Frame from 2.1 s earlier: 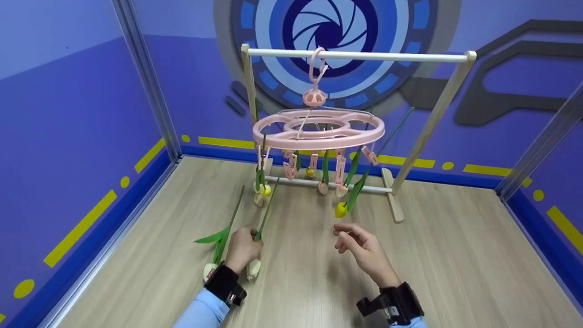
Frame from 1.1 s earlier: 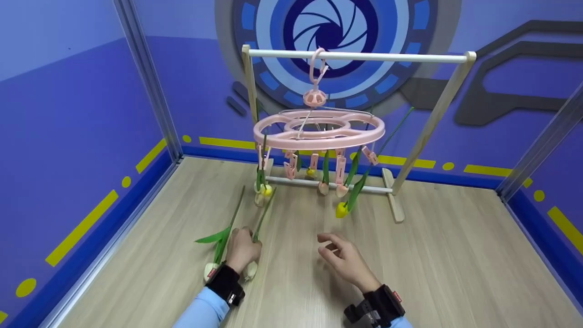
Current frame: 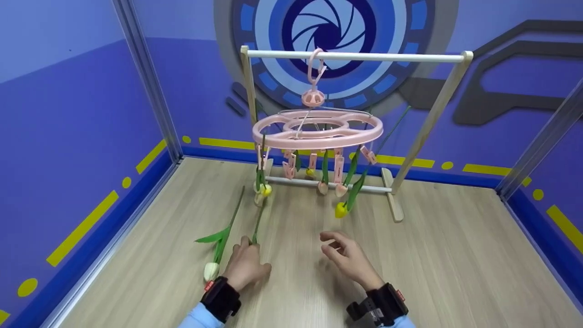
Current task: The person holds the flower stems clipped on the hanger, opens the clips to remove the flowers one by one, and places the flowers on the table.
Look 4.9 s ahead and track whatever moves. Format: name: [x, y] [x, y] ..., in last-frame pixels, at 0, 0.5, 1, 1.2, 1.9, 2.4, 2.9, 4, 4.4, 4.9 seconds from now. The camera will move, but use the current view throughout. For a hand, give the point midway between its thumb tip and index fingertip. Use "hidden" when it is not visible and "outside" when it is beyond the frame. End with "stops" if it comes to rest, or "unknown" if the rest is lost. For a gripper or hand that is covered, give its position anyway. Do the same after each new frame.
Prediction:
yellow tulip: [358, 185] [358, 185] [358, 185] [358, 185] [358, 185] [358, 185] [360, 183] [364, 185] [361, 187] [351, 194]
left hand: [267, 261] [270, 257] [282, 246] [297, 242] [335, 219] [357, 201] [362, 186] [365, 192] [362, 197] [355, 203]
right hand: [323, 243] [332, 240] [354, 225] [363, 215] [384, 187] [388, 171] [386, 159] [384, 161] [379, 169] [367, 178]

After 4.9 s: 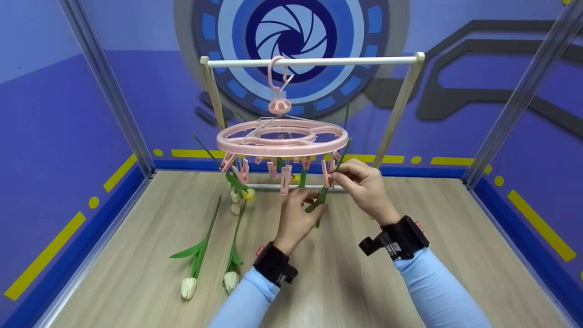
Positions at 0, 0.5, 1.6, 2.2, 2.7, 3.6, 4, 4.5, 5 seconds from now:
yellow tulip: [322, 196] [315, 201] [299, 204] [293, 210] [291, 211] [287, 211] stops
left hand: [328, 204] [324, 209] [305, 213] [301, 216] [296, 218] [293, 218] stops
right hand: [336, 178] [321, 182] [323, 174] [309, 181] [309, 185] [310, 188] [312, 191] [313, 190] [316, 189]

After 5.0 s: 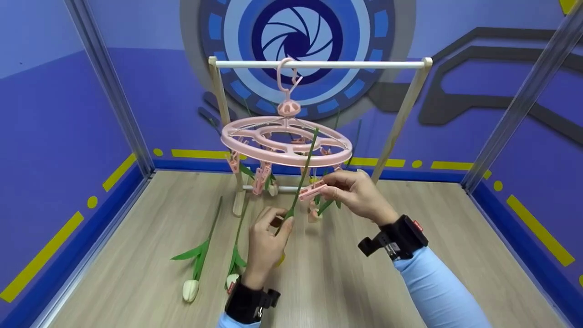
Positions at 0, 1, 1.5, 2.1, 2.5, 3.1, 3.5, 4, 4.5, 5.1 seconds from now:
yellow tulip: [291, 213] [288, 217] [286, 221] [278, 226] [277, 229] [273, 237] [273, 237] [271, 236] [270, 241] [269, 245]
left hand: [296, 219] [294, 223] [290, 228] [284, 231] [282, 236] [279, 243] [279, 242] [278, 240] [273, 243] [271, 250]
right hand: [323, 192] [328, 187] [331, 183] [344, 182] [351, 187] [349, 205] [345, 220] [340, 229] [338, 233] [337, 235]

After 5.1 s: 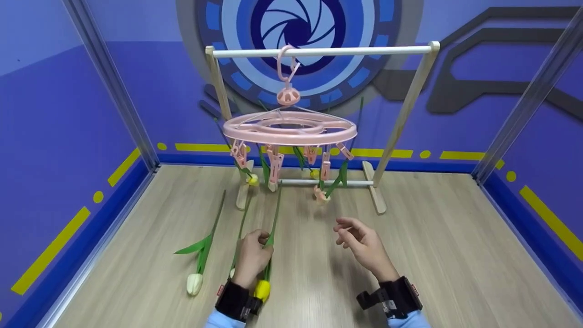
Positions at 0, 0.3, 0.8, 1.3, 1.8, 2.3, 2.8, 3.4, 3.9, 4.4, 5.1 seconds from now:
left hand: [274, 244] [273, 246] [271, 248] [271, 248] [271, 243] [281, 237] [299, 225] [324, 203] [335, 194] [332, 185] [326, 186]
right hand: [340, 228] [340, 229] [340, 230] [340, 231] [340, 231] [345, 227] [361, 202] [370, 162] [361, 157] [355, 156] [350, 165]

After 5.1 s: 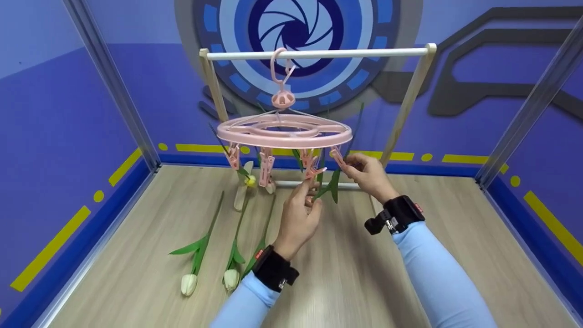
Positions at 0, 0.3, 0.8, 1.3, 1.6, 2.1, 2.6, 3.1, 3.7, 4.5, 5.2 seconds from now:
pink tulip: [332, 184] [330, 189] [325, 198] [320, 204] [316, 205] [310, 206] [308, 210] [303, 211] stops
pink round clip hanger: [284, 130] [284, 131] [282, 133] [280, 135] stops
left hand: [320, 189] [320, 192] [324, 199] [325, 207] [323, 209] [316, 213] [312, 217] [309, 217] stops
right hand: [346, 168] [343, 174] [340, 189] [336, 197] [333, 200] [339, 186] [325, 182] [323, 188] stops

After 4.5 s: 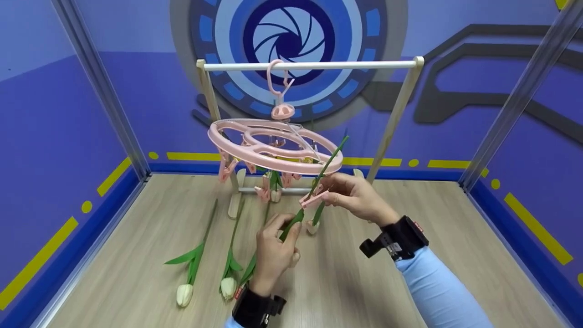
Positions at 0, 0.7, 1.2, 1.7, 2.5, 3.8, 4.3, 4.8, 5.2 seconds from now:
left hand: [304, 224] [304, 225] [302, 225] [302, 224] [302, 225] [300, 224] [300, 226] [299, 231] [296, 235]
right hand: [322, 196] [324, 196] [326, 195] [327, 194] [329, 193] [334, 184] [338, 182] [343, 184] [355, 190]

